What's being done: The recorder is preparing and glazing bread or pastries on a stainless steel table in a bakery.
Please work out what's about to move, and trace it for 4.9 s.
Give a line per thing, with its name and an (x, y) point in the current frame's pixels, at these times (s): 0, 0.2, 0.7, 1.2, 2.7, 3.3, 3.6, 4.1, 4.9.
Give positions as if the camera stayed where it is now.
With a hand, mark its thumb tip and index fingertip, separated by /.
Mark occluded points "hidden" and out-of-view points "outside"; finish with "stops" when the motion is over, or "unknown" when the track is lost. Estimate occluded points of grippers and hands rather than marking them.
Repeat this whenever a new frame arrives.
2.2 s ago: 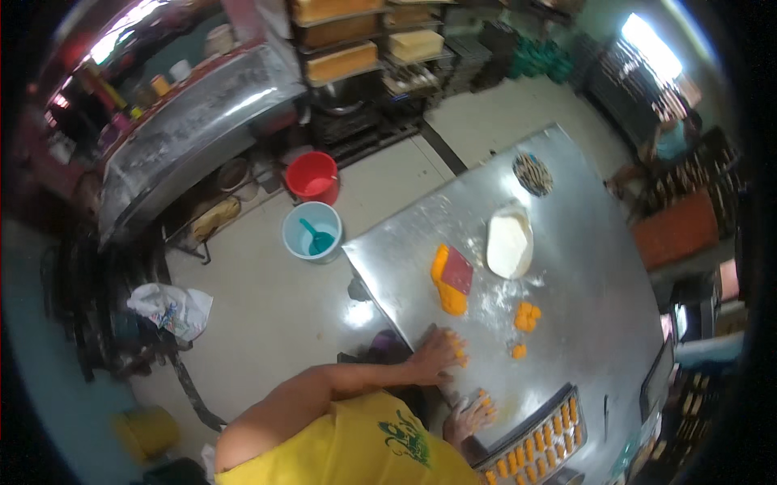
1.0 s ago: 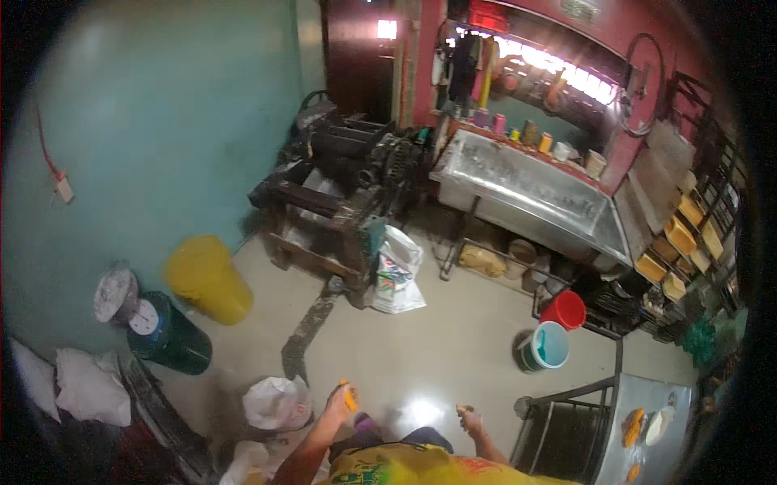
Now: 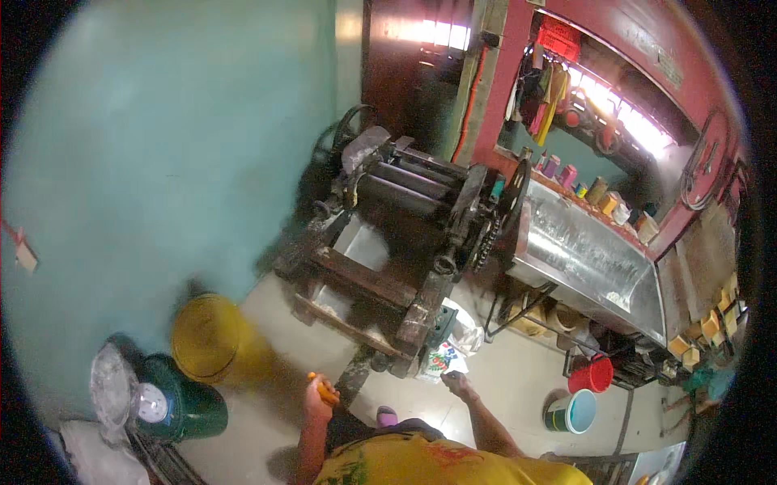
orange dough stick: (324, 390) (331, 387) (281, 308) (280, 343) (292, 355) (292, 354) (291, 355) (287, 355) (281, 349)
left hand: (318, 374)/(323, 379) (330, 369)/(330, 373) (285, 292)/(284, 295) (283, 327)/(282, 329) (296, 340)/(296, 345) (295, 338)/(299, 344) (295, 338)/(297, 342) (290, 339)/(291, 343) (284, 334)/(284, 338)
right hand: (442, 376)/(442, 378) (443, 392)/(447, 394) (400, 444)/(401, 452) (386, 445)/(388, 453) (379, 429)/(384, 437) (380, 426)/(386, 433) (378, 427)/(384, 435) (377, 428)/(382, 436) (372, 419)/(375, 428)

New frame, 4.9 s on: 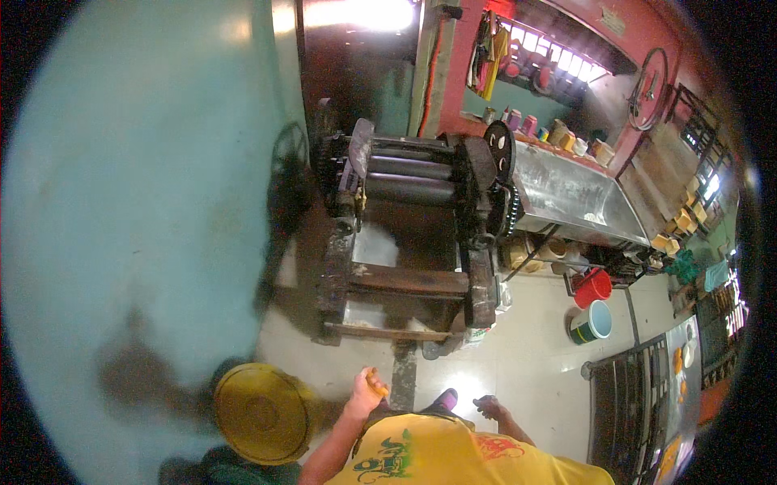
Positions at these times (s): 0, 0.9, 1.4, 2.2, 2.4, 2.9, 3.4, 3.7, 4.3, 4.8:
orange dough stick: (376, 383) (379, 386) (379, 389) (345, 396) (349, 396) (371, 384) (433, 365) (499, 378) (605, 393) (655, 395)
left hand: (370, 367)/(373, 371) (373, 370)/(376, 373) (371, 371)/(376, 374) (336, 380)/(338, 383) (340, 379)/(342, 382) (366, 368)/(368, 371) (429, 345)/(431, 350) (495, 359)/(495, 364) (606, 385)/(605, 388) (654, 394)/(652, 396)
right hand: (473, 400)/(475, 406) (471, 404)/(475, 412) (469, 405)/(474, 411) (451, 390)/(454, 392) (454, 393)/(462, 399) (476, 405)/(479, 413) (487, 444)/(485, 455) (502, 454)/(496, 462) (526, 472)/(518, 475) (579, 464)/(574, 466)

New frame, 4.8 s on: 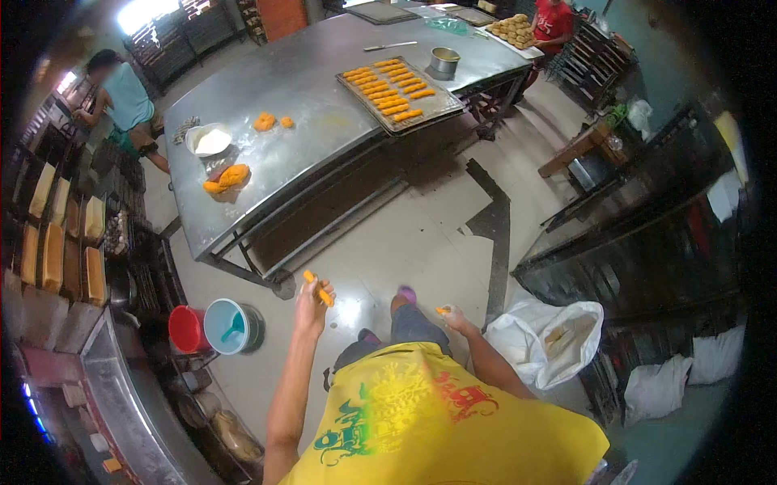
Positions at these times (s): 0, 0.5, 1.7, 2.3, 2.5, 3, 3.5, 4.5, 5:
orange dough stick: (319, 289) (288, 193) (275, 159) (278, 165) (313, 124) (440, 106) (436, 95) hidden hidden
orange dough stick: (442, 312) (352, 167) (331, 126) (338, 125) (382, 90) (433, 91) (425, 89) hidden hidden
left hand: (313, 280)/(318, 279) (295, 196)/(292, 196) (297, 162)/(286, 156) (292, 172)/(285, 170) (315, 130)/(312, 135) (439, 121)/(439, 111) (410, 135)/(399, 124) (516, 380)/(516, 382) (514, 435)/(514, 438)
right hand: (438, 315)/(439, 311) (355, 175)/(352, 168) (321, 146)/(324, 129) (341, 134)/(340, 128) (386, 97)/(381, 97) (442, 88)/(439, 89) (402, 105)/(396, 105) (351, 320)/(357, 318) outside

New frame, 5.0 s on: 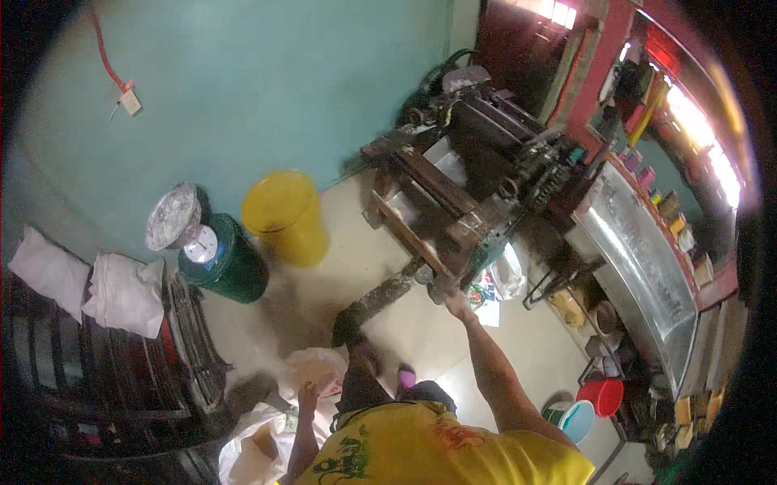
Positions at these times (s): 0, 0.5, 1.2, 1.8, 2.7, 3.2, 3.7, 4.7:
left hand: (313, 384)/(311, 378) (296, 323)/(297, 323) (286, 250)/(282, 249) (282, 228)/(277, 230) (245, 283)/(240, 280) (270, 265)/(270, 262) (269, 249)/(272, 250) (262, 241)/(260, 251)
right hand: (441, 298)/(444, 296) (447, 322)/(449, 324) (405, 251)/(404, 251) (399, 238)/(403, 241) (337, 273)/(348, 277) (343, 300)/(354, 305) (342, 311)/(353, 318) (331, 302)/(343, 310)

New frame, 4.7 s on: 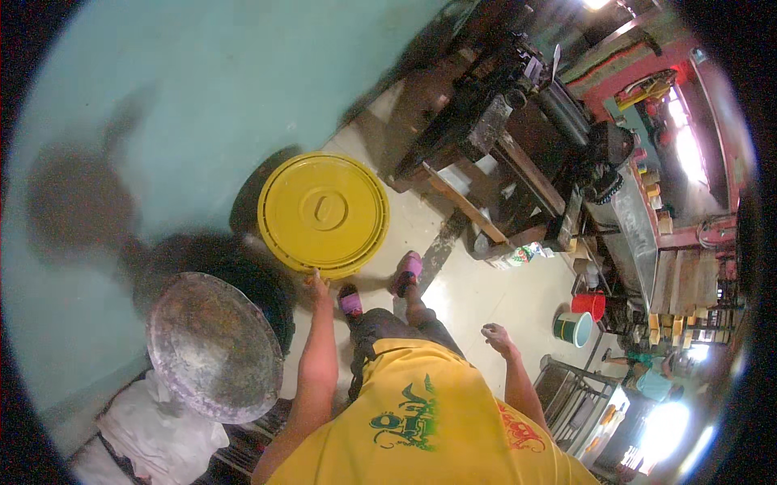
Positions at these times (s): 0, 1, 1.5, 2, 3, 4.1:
left hand: (316, 265)/(304, 273) (314, 302)/(308, 303) (312, 286)/(307, 282) (323, 295)/(323, 298) (321, 272)/(313, 281) (376, 225)/(363, 213)
right hand: (481, 329)/(483, 328) (476, 322)/(478, 320) (477, 322)/(478, 320) (477, 324)/(478, 323) (483, 349)/(485, 347) (490, 310)/(488, 310)

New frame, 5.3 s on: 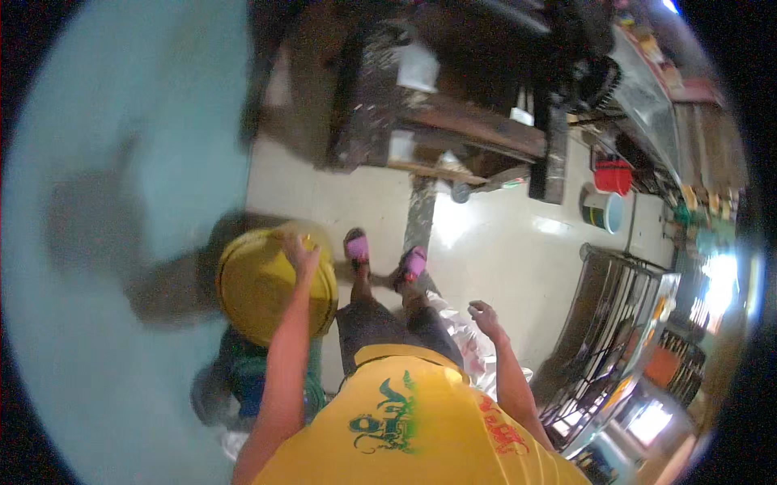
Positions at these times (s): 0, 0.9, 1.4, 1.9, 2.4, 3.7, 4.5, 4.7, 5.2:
left hand: (321, 245)/(306, 234) (491, 228)/(484, 215) (567, 189)/(559, 189) (626, 211)/(620, 205) (617, 188)/(611, 187) (668, 123)/(665, 116) (651, 118)/(643, 117) (653, 117)/(645, 116) (656, 122)/(650, 122)
right hand: (470, 308)/(471, 303) (512, 319)/(509, 318) (536, 298)/(531, 297) (559, 314)/(551, 314) (590, 300)/(587, 301) (669, 128)/(669, 120) (653, 151)/(651, 152) (656, 147)/(653, 149) (675, 157)/(672, 154)

